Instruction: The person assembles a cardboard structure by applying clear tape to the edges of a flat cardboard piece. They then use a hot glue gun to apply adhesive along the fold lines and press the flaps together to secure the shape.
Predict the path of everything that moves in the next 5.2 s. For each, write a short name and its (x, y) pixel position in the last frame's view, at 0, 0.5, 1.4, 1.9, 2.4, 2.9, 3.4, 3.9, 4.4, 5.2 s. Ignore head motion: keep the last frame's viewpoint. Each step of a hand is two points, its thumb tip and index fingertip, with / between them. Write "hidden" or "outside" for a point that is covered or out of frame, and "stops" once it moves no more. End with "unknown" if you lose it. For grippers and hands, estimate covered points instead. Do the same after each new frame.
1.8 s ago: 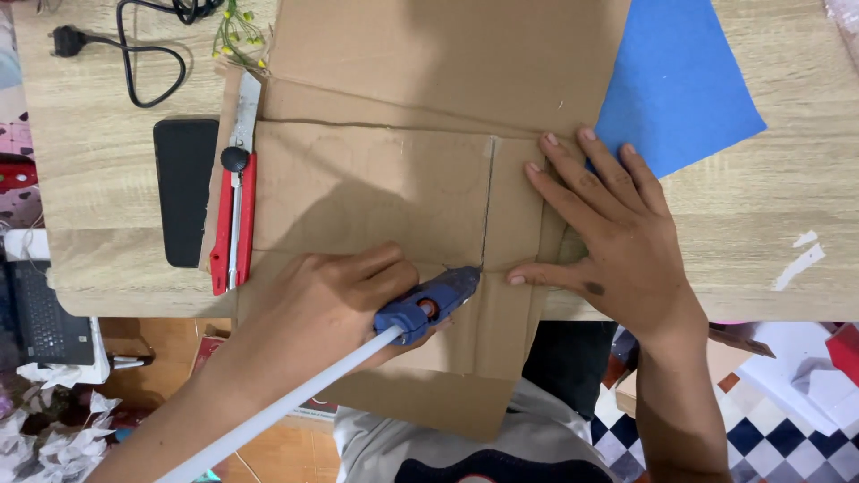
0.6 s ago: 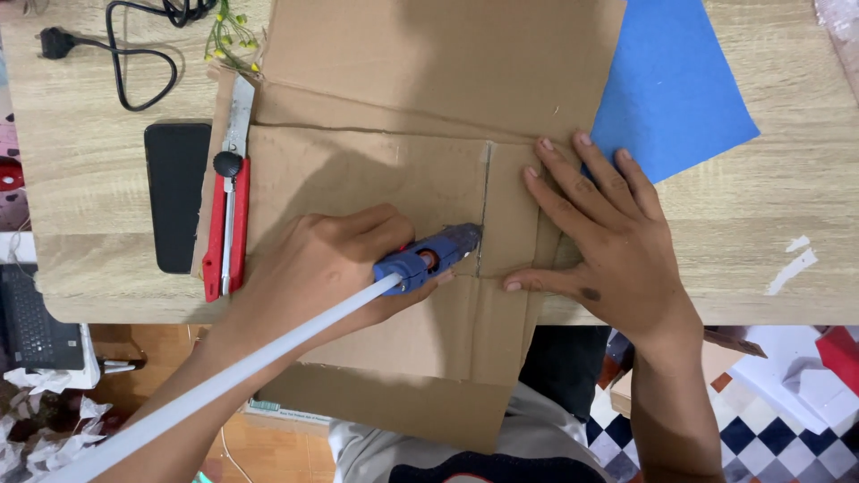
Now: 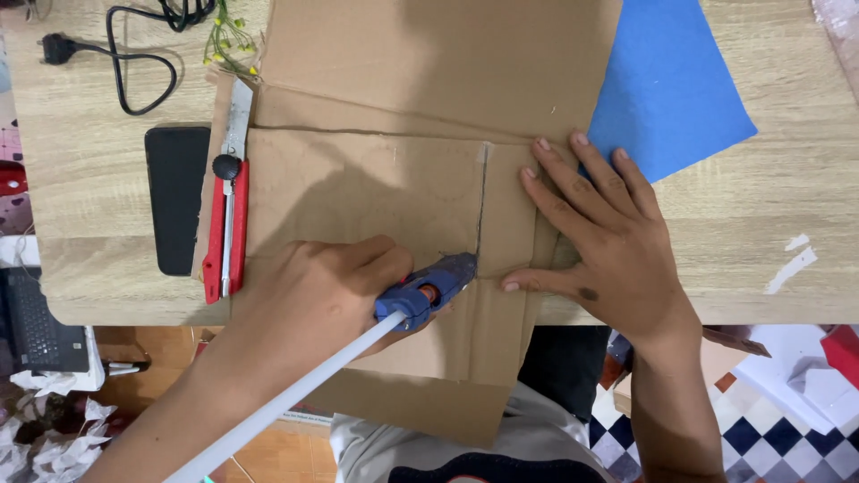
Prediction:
blue hot glue gun: (428, 290) (429, 240) (465, 237) (474, 248) (414, 264) (151, 467) outside outside outside outside
small creased cardboard piece with flap: (392, 244) (392, 244) (392, 244) (392, 244) (392, 244) (365, 321) (438, 430) outside outside outside
left hand: (434, 300)/(379, 295) (444, 251)/(389, 252) (407, 232)/(414, 252) (419, 225)/(417, 267) (384, 268)/(366, 265) (187, 474)/(143, 467) outside outside outside outside
right hand: (497, 286)/(525, 172) (500, 289)/(523, 176) (503, 295)/(528, 185) (506, 296)/(527, 184) (504, 304)/(517, 204) (530, 314)/(579, 268) (739, 473)/(819, 422) outside (505, 473)/(528, 408) outside/(557, 433)

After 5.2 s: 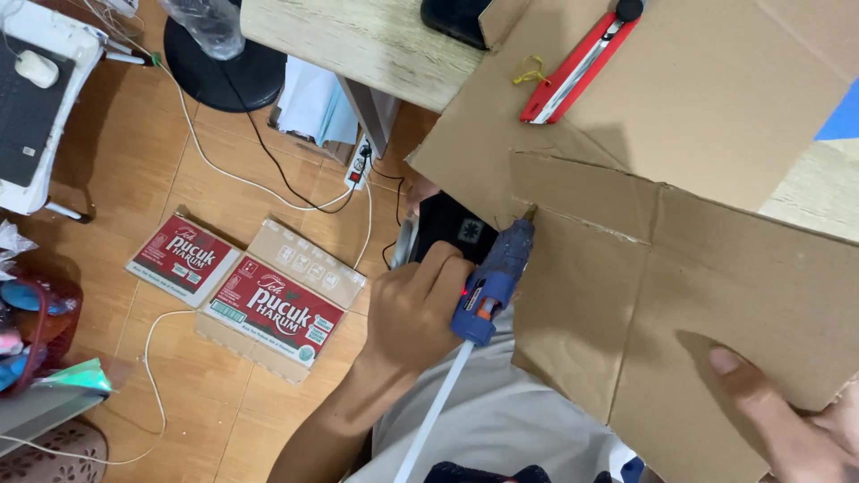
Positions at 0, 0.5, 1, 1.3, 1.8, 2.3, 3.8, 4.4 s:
blue hot glue gun: (494, 279) (513, 302) (495, 286) (531, 312) (537, 313) (502, 288) (540, 316) (575, 334)
small creased cardboard piece with flap: (678, 329) (676, 330) (685, 333) (693, 335) (699, 324) (698, 325) (694, 328) (696, 332)
left hand: (488, 274)/(456, 289) (507, 302)/(487, 289) (518, 293)/(471, 281) (546, 314)/(505, 300) (531, 301)/(500, 313) (528, 297)/(461, 302) (569, 329)/(519, 303) (607, 355)/(547, 320)
right hand: (714, 355)/(779, 303) (714, 360)/(778, 302) (720, 357)/(753, 312) (723, 356)/(722, 327) (725, 352)/(715, 329) (721, 351)/(711, 338) (726, 348)/(711, 328) (723, 355)/(702, 320)

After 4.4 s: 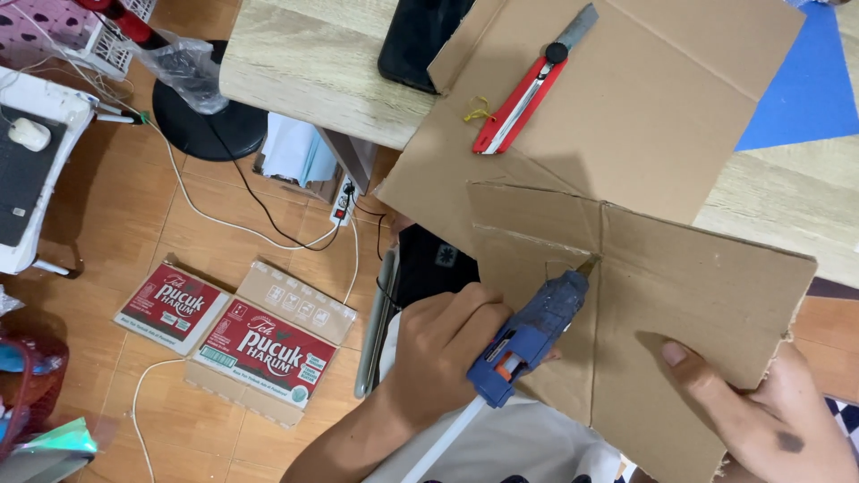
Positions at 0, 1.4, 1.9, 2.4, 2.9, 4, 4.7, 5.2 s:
blue hot glue gun: (529, 335) (481, 300) (426, 250) (492, 197) (535, 182) (533, 175) (540, 180) (478, 17)
small creased cardboard piece with flap: (636, 325) (652, 327) (652, 208) (651, 90) (654, 90) (673, 90) (688, 85) (732, 102)
left hand: (558, 351)/(505, 325) (495, 304)/(453, 308) (474, 252)/(442, 231) (537, 193)/(498, 167) (578, 173)/(521, 138) (583, 171)/(527, 124) (588, 167)/(530, 127) outside
right hand: (671, 346)/(652, 317) (678, 357)/(677, 338) unknown

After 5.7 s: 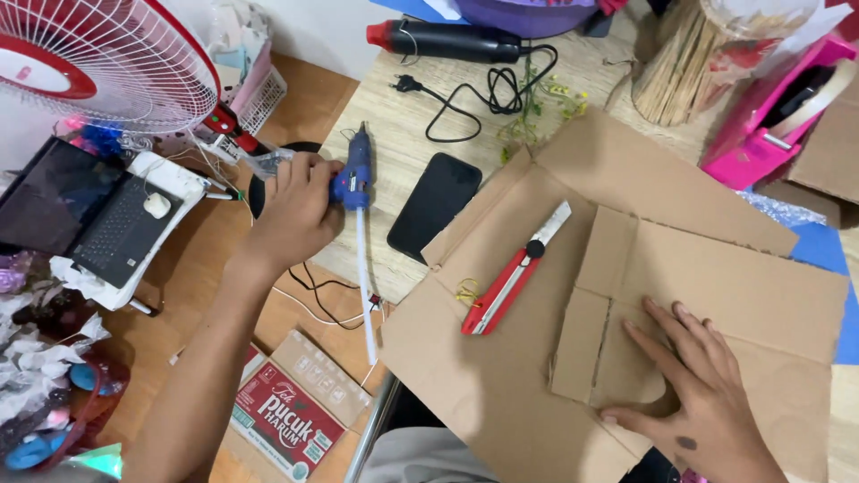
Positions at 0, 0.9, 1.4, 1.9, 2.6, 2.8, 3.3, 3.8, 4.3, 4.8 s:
small creased cardboard piece with flap: (705, 322) (696, 320) (696, 320) (696, 320) (721, 317) (723, 319) (728, 315) (725, 319) (719, 319) (718, 323)
left hand: (341, 208)/(344, 173) (341, 215)/(343, 186) (480, 240)/(450, 253) (561, 349)/(543, 348) (600, 343)/(628, 347) (583, 332)/(621, 349) (593, 341)/(591, 354) (589, 287)/(607, 290) (598, 278)/(626, 279) (631, 277)/(609, 280)
right hand: (609, 418)/(629, 326) (480, 249)/(490, 193) (698, 317)/(699, 270) (641, 380)/(657, 348) (655, 358)/(683, 309) (618, 371)/(646, 318) (608, 364)/(638, 310) (609, 367)/(633, 313) (593, 384)/(639, 288) (593, 386)/(640, 285)

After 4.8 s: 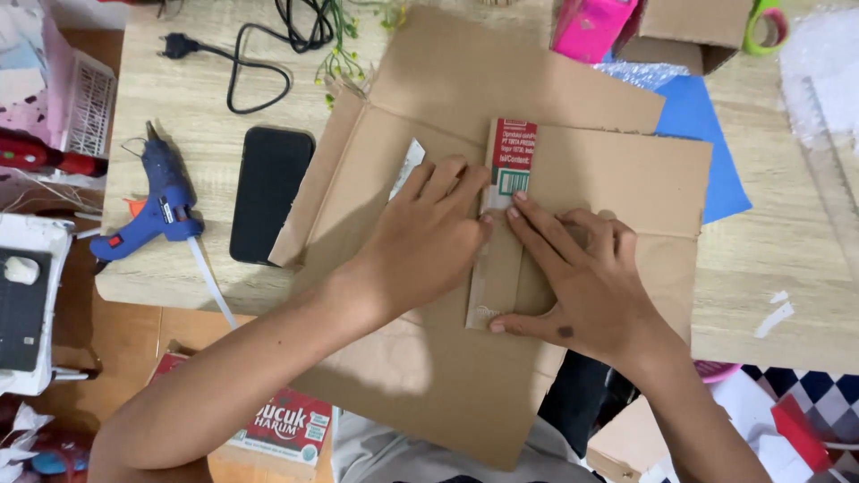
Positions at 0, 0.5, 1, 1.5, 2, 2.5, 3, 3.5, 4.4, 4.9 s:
small creased cardboard piece with flap: (593, 228) (596, 235) (593, 240) (590, 234) (591, 241) (595, 240) (592, 233) (582, 237) stops
left hand: (491, 215)/(475, 221) (466, 295)/(482, 263) (450, 323)/(477, 303) (465, 276)/(472, 251) (473, 269)/(470, 239) (474, 245)/(474, 238) (465, 253)/(482, 220) (446, 315)/(461, 288) (464, 278)/(541, 167) (458, 308)/(554, 203)
right hand: (493, 332)/(512, 211) (499, 325)/(511, 211) (489, 329)/(483, 222) (494, 328)/(493, 241) stops

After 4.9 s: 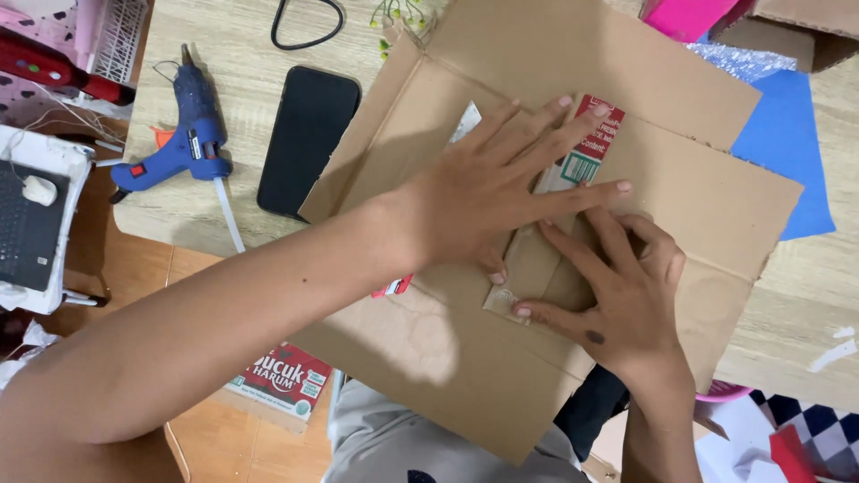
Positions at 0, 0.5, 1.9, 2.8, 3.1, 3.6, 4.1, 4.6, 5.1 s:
small creased cardboard piece with flap: (647, 237) (658, 243) (654, 241) (663, 236) (684, 237) stops
left hand: (488, 293)/(624, 195) (507, 300)/(645, 217) (504, 227)/(542, 170) (497, 237)/(558, 169) (677, 43)/(680, 41) outside (700, 100)/(659, 136) (696, 74)/(658, 127) (601, 65)/(584, 72)
right hand: (515, 313)/(542, 229) (519, 307)/(555, 230) (578, 281)/(581, 224) (563, 284)/(602, 170) (764, 6)/outside (733, 4)/outside outside (728, 1)/outside outside

